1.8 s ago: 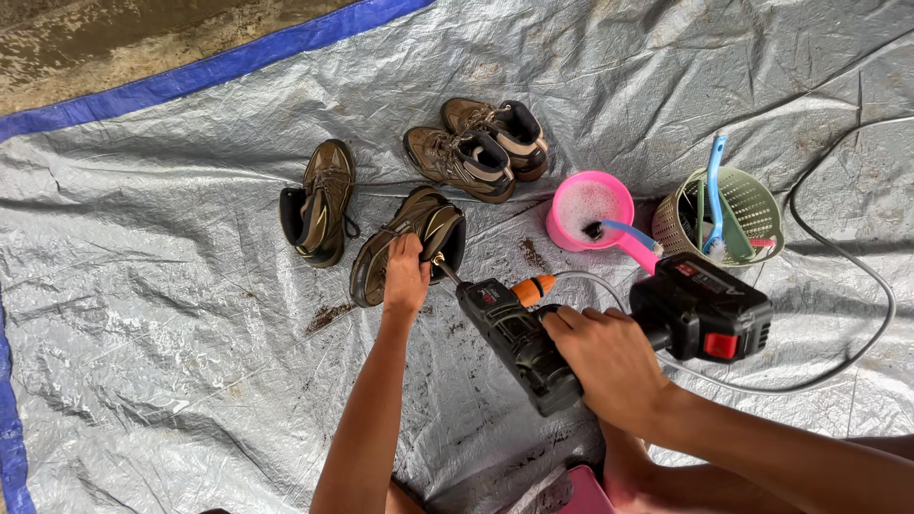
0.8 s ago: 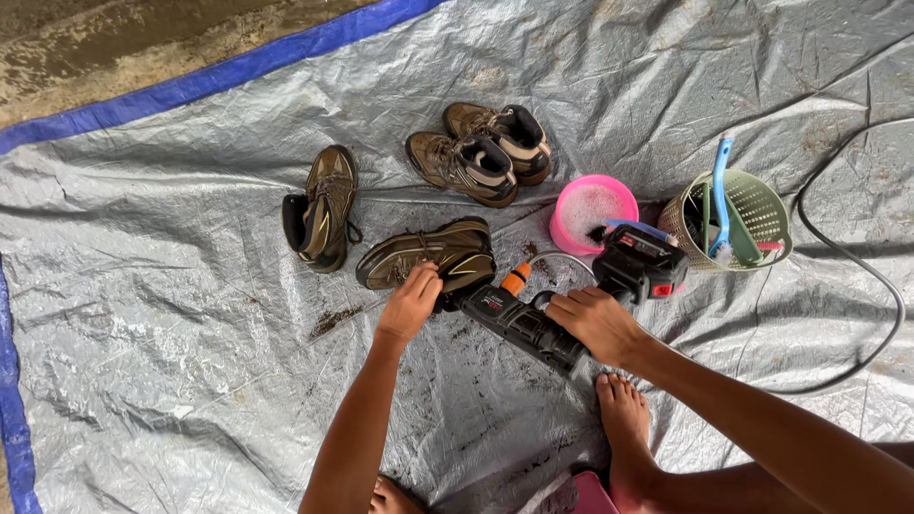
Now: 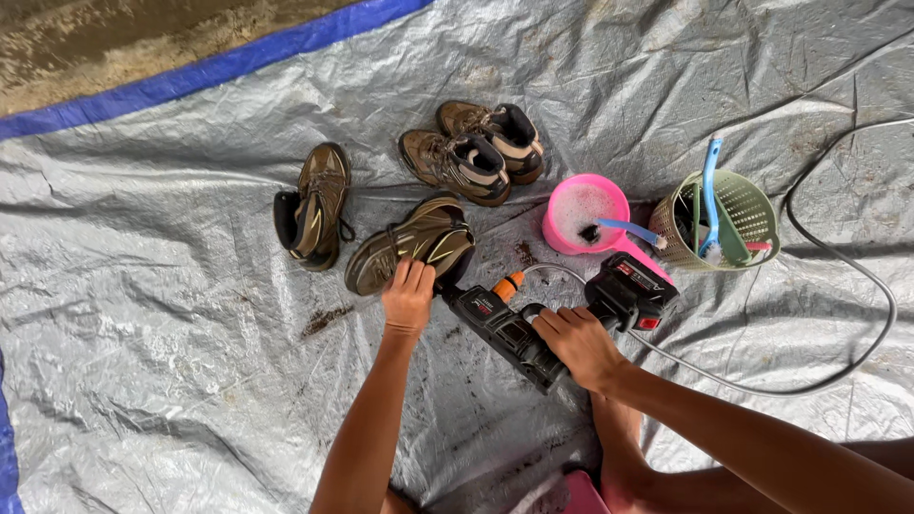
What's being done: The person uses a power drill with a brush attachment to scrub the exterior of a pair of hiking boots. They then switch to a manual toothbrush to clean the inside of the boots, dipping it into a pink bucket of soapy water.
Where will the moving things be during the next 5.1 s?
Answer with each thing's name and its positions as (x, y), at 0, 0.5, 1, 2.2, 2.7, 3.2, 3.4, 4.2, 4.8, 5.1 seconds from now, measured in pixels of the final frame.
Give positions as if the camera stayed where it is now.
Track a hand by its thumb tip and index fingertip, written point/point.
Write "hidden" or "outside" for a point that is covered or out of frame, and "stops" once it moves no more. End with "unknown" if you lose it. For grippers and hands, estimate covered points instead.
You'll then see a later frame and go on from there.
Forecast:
brown hiking boot: (413, 247) (410, 250) (409, 251) (413, 259) (399, 242) (399, 245) (403, 250) (427, 286) stops
black cordless power washer gun: (531, 333) (548, 327) (567, 348) (581, 352) (571, 358) (582, 357) (593, 359) (577, 333) (590, 330) (606, 331)
left hand: (428, 262)/(428, 278) (431, 260)/(435, 262) (436, 276)/(435, 265) (426, 286)/(424, 286) (394, 251)/(392, 246) (406, 270)/(406, 267) (418, 282)/(414, 276) (446, 338)/(441, 321) (455, 327)/(463, 301) (446, 330)/(455, 309)
right hand: (543, 331)/(541, 324) (562, 332)/(554, 324) (574, 363)/(571, 336) (598, 358)/(584, 341) (583, 375)/(581, 358) (593, 373)/(594, 357) (604, 375)/(603, 358) (600, 367)/(583, 333) (625, 355)/(598, 328) (545, 325)/(550, 306)

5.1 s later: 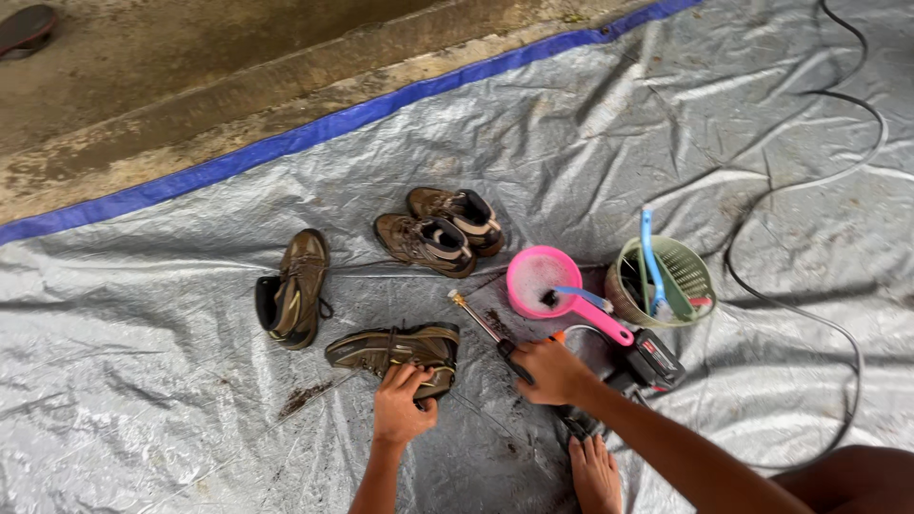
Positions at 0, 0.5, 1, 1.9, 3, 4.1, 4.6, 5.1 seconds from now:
brown hiking boot: (400, 353) (386, 356) (385, 359) (393, 377) (399, 377) (410, 377) stops
left hand: (422, 395)/(430, 375) (412, 398)/(378, 393) (374, 372)/(370, 373) (382, 381)/(377, 372) (379, 336)/(389, 338) (398, 363)/(397, 360) (391, 385)/(397, 361) (400, 371)/(406, 352)
right hand: (517, 384)/(521, 366) (416, 399)/(405, 357) (418, 371)/(431, 375) (389, 348)/(402, 345) (395, 341)/(391, 335) (423, 366)/(416, 344) (421, 358)/(405, 356) (414, 376)/(403, 362)

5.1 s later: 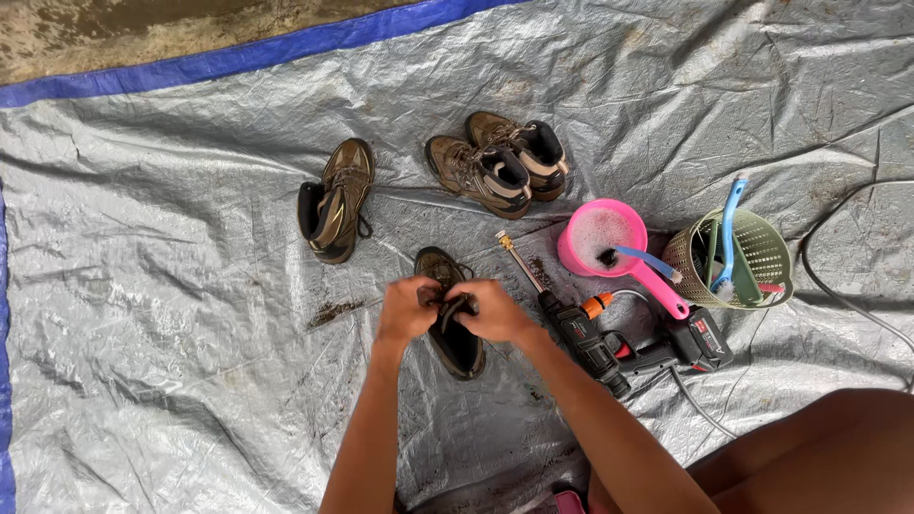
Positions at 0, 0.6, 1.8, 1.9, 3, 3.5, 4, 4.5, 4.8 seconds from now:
brown hiking boot: (450, 314) (441, 303) (461, 309) (460, 311) (444, 303) stops
blue cleaning brush: (646, 258) (636, 259) (530, 284) (496, 325) (476, 295) (477, 302) (470, 290) stops
left hand: (437, 304)/(445, 286) (575, 271)/(582, 253) (462, 317)/(459, 291) (455, 305)/(450, 296) (443, 302)/(435, 294) (460, 313)/(465, 291) (474, 302)/(473, 270) (470, 312)/(467, 274) (473, 310)/(467, 275)
right hand: (453, 312)/(445, 296) (601, 244)/(605, 242) (551, 297)/(553, 288) (515, 334)/(521, 325) (488, 299)/(487, 299) (493, 307)/(486, 302) (464, 288)/(467, 291) (485, 290)/(480, 289) (476, 299)/(476, 297)

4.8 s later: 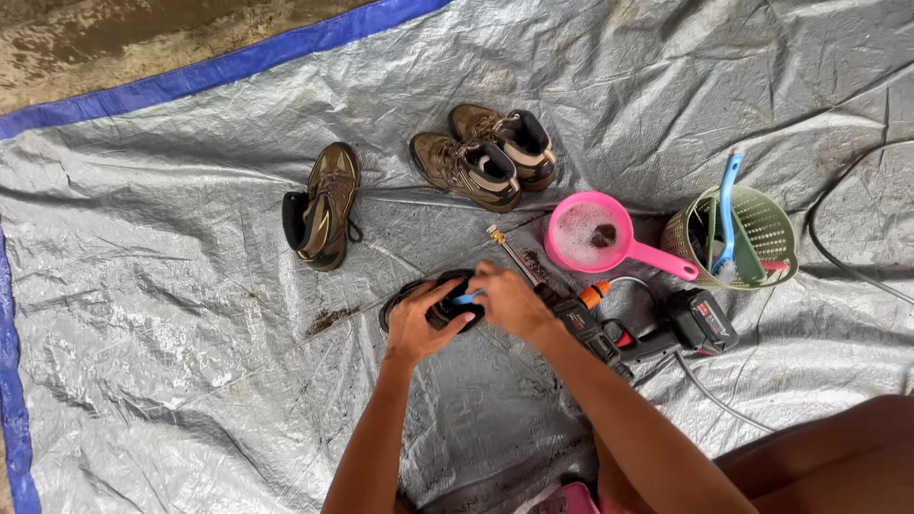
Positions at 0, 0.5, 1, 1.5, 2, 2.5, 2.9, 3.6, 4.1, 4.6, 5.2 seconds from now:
right hand: (471, 300)/(471, 298) (484, 300)/(492, 299) (491, 298)/(497, 296) (462, 309)/(467, 311) (496, 290)/(502, 286) (471, 313)/(475, 302) (469, 311)/(473, 306) (465, 315)/(469, 312) (478, 297)/(485, 293) (481, 294)/(487, 284) (485, 297)/(493, 290)

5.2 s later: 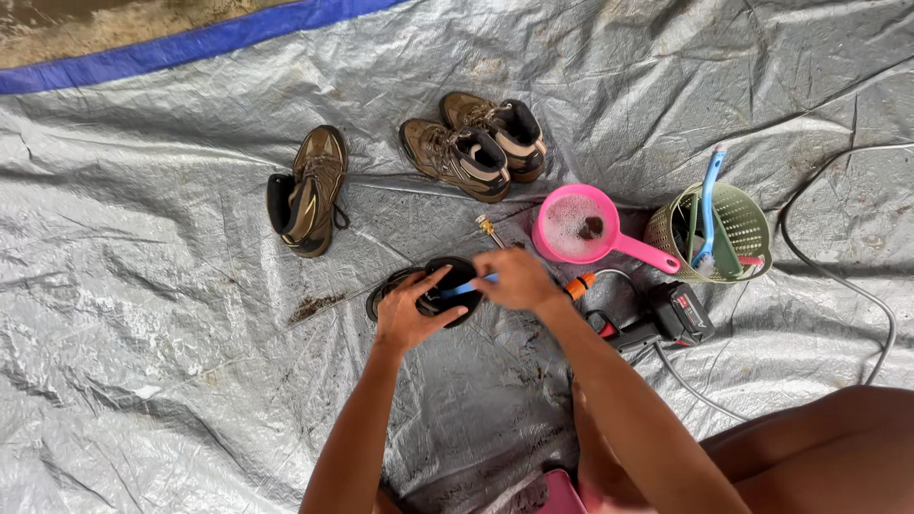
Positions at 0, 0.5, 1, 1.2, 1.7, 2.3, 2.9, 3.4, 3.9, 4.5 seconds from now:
blue cleaning brush: (471, 286) (455, 288) (458, 295) (463, 280) (453, 283) (456, 273) (455, 277) (452, 275) (467, 270) (455, 276)
left hand: (462, 308)/(447, 261) (463, 309)/(445, 267) (462, 309)/(448, 264) (462, 307)/(448, 262) (444, 292)/(445, 262) (454, 297)/(442, 255) (458, 299)/(444, 257) (457, 300)/(441, 257) (456, 297)/(445, 257) (430, 313)/(403, 251)
right hand: (474, 286)/(483, 279) (448, 293)/(460, 289) (458, 295)/(467, 289) (461, 275)/(471, 270) (435, 293)/(447, 281) (458, 279)/(458, 271) (452, 281)/(462, 274) (452, 280)/(459, 275) (491, 258)/(493, 256) (455, 280)/(459, 277)

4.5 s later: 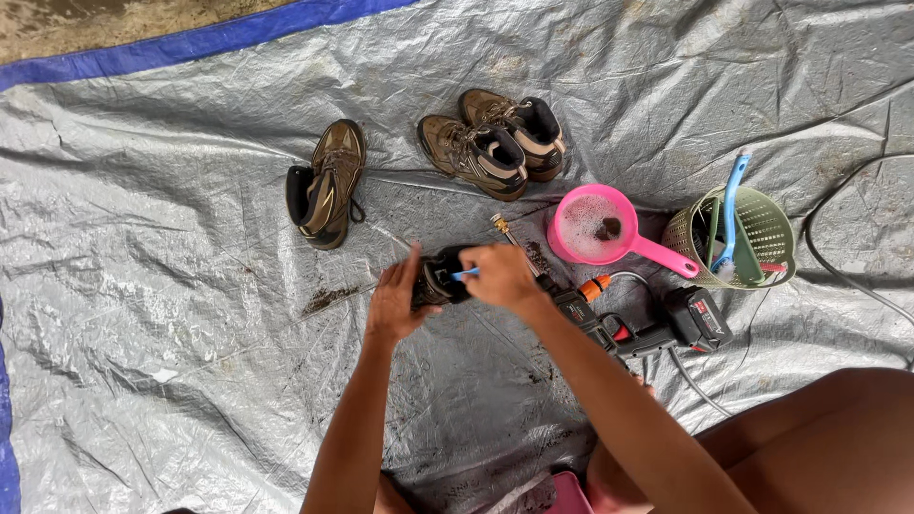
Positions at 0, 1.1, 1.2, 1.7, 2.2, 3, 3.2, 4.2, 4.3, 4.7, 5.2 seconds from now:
left hand: (439, 309)/(415, 246) (434, 306)/(425, 268) (434, 306)/(424, 268) (435, 307)/(424, 266) (435, 307)/(425, 265) (437, 307)/(426, 262) (436, 308)/(426, 263) (436, 307)/(425, 255) stops
right hand: (465, 277)/(469, 274) (468, 280)/(471, 276) (483, 259)/(486, 256) (462, 288)/(459, 281) (463, 278)/(463, 271) (482, 259)/(481, 257) (471, 271)/(468, 270) (498, 242)/(492, 246) (467, 268)/(463, 270) (470, 271)/(467, 274) (482, 251)/(473, 253)

